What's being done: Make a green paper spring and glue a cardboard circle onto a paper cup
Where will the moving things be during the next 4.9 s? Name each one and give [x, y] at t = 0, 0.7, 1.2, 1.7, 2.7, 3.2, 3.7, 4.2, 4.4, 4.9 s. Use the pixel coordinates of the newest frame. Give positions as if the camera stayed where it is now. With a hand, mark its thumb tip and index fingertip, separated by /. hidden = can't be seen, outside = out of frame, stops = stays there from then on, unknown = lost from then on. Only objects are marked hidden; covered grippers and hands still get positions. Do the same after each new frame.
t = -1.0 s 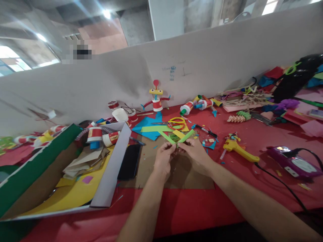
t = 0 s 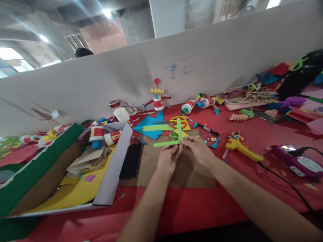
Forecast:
left hand: [179, 145]/[177, 143] [179, 143]/[176, 142] [177, 142]/[175, 140] [179, 142]/[176, 144] [161, 137]/[159, 135] [181, 143]/[181, 145] [178, 142]/[177, 144] [179, 143]/[176, 143] [179, 142]/[176, 144] [179, 142]/[178, 145]
right hand: [181, 141]/[181, 143] [180, 144]/[179, 144] [179, 141]/[178, 142] [179, 143]/[180, 149] [185, 136]/[187, 140] [181, 139]/[181, 142] stops

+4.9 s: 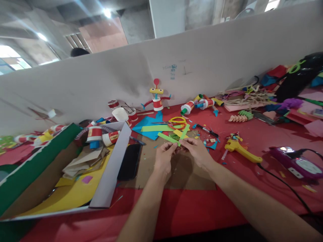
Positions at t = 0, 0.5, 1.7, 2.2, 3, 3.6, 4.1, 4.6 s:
left hand: [179, 143]/[177, 146] [179, 144]/[177, 147] [175, 145]/[172, 138] [179, 143]/[179, 142] [177, 146]/[176, 144] [179, 145]/[178, 146] [178, 143]/[177, 144] [176, 143]/[176, 144]

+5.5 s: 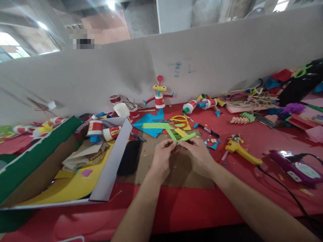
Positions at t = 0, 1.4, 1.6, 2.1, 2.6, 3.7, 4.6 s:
left hand: [179, 142]/[178, 142] [177, 141]/[174, 142] [177, 140]/[176, 142] [180, 141]/[179, 142] [178, 143]/[176, 141] [177, 140]/[175, 139] [179, 144]/[177, 149]

